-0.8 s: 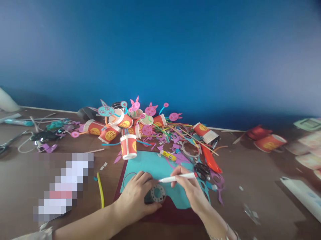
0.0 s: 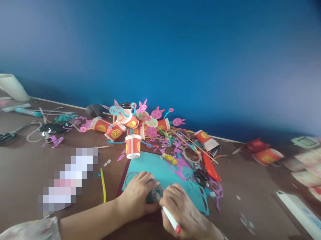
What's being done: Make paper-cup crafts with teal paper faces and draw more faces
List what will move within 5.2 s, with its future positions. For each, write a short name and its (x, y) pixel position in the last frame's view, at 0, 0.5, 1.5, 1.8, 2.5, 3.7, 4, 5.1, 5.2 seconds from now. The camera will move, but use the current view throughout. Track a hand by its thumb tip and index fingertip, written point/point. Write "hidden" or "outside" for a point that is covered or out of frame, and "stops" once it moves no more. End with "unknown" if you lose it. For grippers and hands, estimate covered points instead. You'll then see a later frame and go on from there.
white marker with red end: (170, 218) (163, 221) (172, 208) (170, 214) (185, 192) (184, 196) (186, 196) (183, 197) (183, 197)
small clear tape roll: (157, 194) (155, 193) (156, 194) (156, 194) (150, 170) stops
left hand: (159, 204)/(161, 186) (155, 204)/(160, 187) (159, 204)/(160, 187) (159, 205)/(160, 187) (153, 170)/(150, 170) stops
right hand: (167, 207)/(163, 210) (161, 212)/(159, 208) (167, 202)/(164, 205) (166, 205)/(163, 206) (175, 186)/(178, 191) (175, 191)/(179, 196) (177, 189)/(181, 196) (173, 191)/(178, 198) (173, 191)/(178, 198)

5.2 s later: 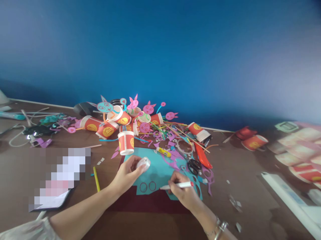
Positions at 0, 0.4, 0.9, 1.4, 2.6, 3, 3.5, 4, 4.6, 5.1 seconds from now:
white marker with red end: (177, 186) (176, 185) (175, 183) (174, 181) (181, 184) (183, 184) (182, 185) (181, 183) (183, 180) (184, 181)
right hand: (168, 182)/(173, 187) (167, 181)/(172, 187) (167, 179)/(171, 184) (167, 176)/(171, 181) (174, 180)/(176, 185) (176, 182)/(179, 186) (174, 183)/(177, 186) (173, 180)/(177, 184) (175, 175)/(179, 181) (178, 178)/(181, 182)

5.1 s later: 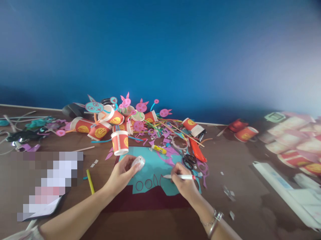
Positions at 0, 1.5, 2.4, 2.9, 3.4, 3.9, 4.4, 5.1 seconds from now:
white marker with red end: (180, 177) (175, 181) (172, 180) (172, 178) (174, 180) (180, 179) (178, 180) (178, 176)
right hand: (173, 174)/(176, 178) (168, 178)/(171, 182) (164, 177)/(168, 181) (164, 175)/(168, 180) (166, 179)/(170, 182) (173, 176)/(176, 180) (171, 178)/(173, 181) (172, 174)/(175, 178)

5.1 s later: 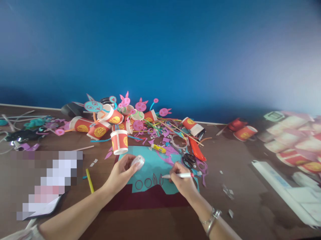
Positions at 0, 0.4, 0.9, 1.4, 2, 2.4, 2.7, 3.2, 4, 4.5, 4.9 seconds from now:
white marker with red end: (178, 175) (178, 177) (177, 179) (164, 175) (164, 179) (165, 179) (164, 180) (163, 181) (165, 179) stops
right hand: (171, 173)/(174, 177) (172, 176)/(174, 178) (170, 177)/(173, 180) (156, 171)/(161, 175) (155, 176)/(159, 177) (156, 177)/(160, 180) (156, 178)/(160, 181) (155, 179)/(158, 182) (156, 176)/(160, 180) stops

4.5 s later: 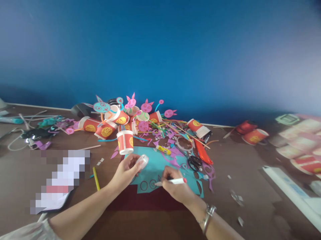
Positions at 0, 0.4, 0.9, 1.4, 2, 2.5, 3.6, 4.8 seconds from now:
white marker with red end: (171, 182) (171, 181) (170, 182) (170, 181) (169, 181) (163, 177) (160, 183) (162, 181)
small clear tape roll: (142, 161) (142, 160) (140, 158) (137, 155) stops
left hand: (145, 160)/(143, 161) (144, 159)/(143, 160) (141, 156)/(140, 158) (137, 154)/(138, 154) (138, 154)/(138, 155) (138, 153)/(139, 155) (139, 153)/(139, 154) (136, 152)/(137, 154)
right hand: (162, 180)/(166, 182) (162, 178)/(166, 181) (161, 179)/(166, 182) (161, 179)/(165, 182) (160, 178)/(165, 182) (153, 174)/(159, 178) (149, 179)/(156, 183) (151, 178)/(158, 182)

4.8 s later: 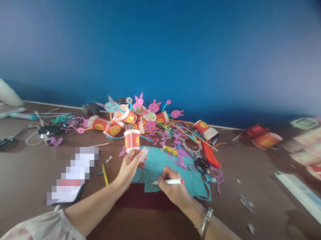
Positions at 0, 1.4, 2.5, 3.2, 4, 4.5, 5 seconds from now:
white marker with red end: (169, 182) (168, 183) (168, 182) (168, 182) (173, 168) (156, 169) (152, 172)
left hand: (144, 152)/(145, 153) (140, 151)/(140, 151) stops
right hand: (158, 178)/(165, 183) (157, 179)/(165, 184) (156, 179)/(164, 184) (157, 177)/(164, 181) (163, 162)/(169, 170) (146, 165)/(151, 168) (142, 170)/(148, 173)

